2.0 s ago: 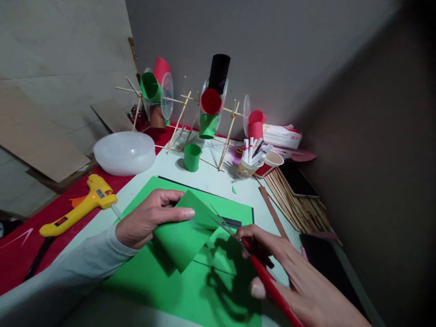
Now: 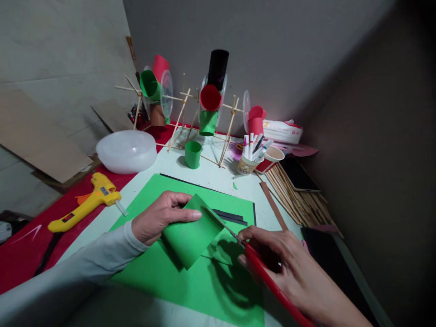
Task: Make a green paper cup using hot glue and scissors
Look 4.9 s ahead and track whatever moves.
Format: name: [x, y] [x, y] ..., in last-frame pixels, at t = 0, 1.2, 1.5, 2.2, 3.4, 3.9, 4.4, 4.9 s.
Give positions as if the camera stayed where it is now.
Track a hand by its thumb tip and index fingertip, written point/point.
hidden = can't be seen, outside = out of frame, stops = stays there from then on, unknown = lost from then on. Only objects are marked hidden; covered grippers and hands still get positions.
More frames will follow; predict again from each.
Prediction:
folded green paper piece: [193, 233] [197, 246] [197, 247] [171, 187] [188, 213] [198, 232] [204, 221] [205, 224]
red-handled scissors: [246, 245] [234, 245] [233, 244] [251, 230] [240, 210] stops
left hand: [207, 214]/[202, 213] [214, 230]/[207, 230] [212, 229]/[208, 231] [175, 173]/[174, 168] [197, 200]/[190, 195] [208, 215]/[209, 209] [202, 200]/[196, 196] [205, 204]/[205, 193]
right hand: [239, 252]/[241, 258] [224, 255]/[233, 254] [225, 253]/[233, 260] [239, 241]/[247, 237] [252, 259]/[251, 266] [236, 222]/[230, 214] [225, 211]/[228, 221] [224, 216]/[225, 224]

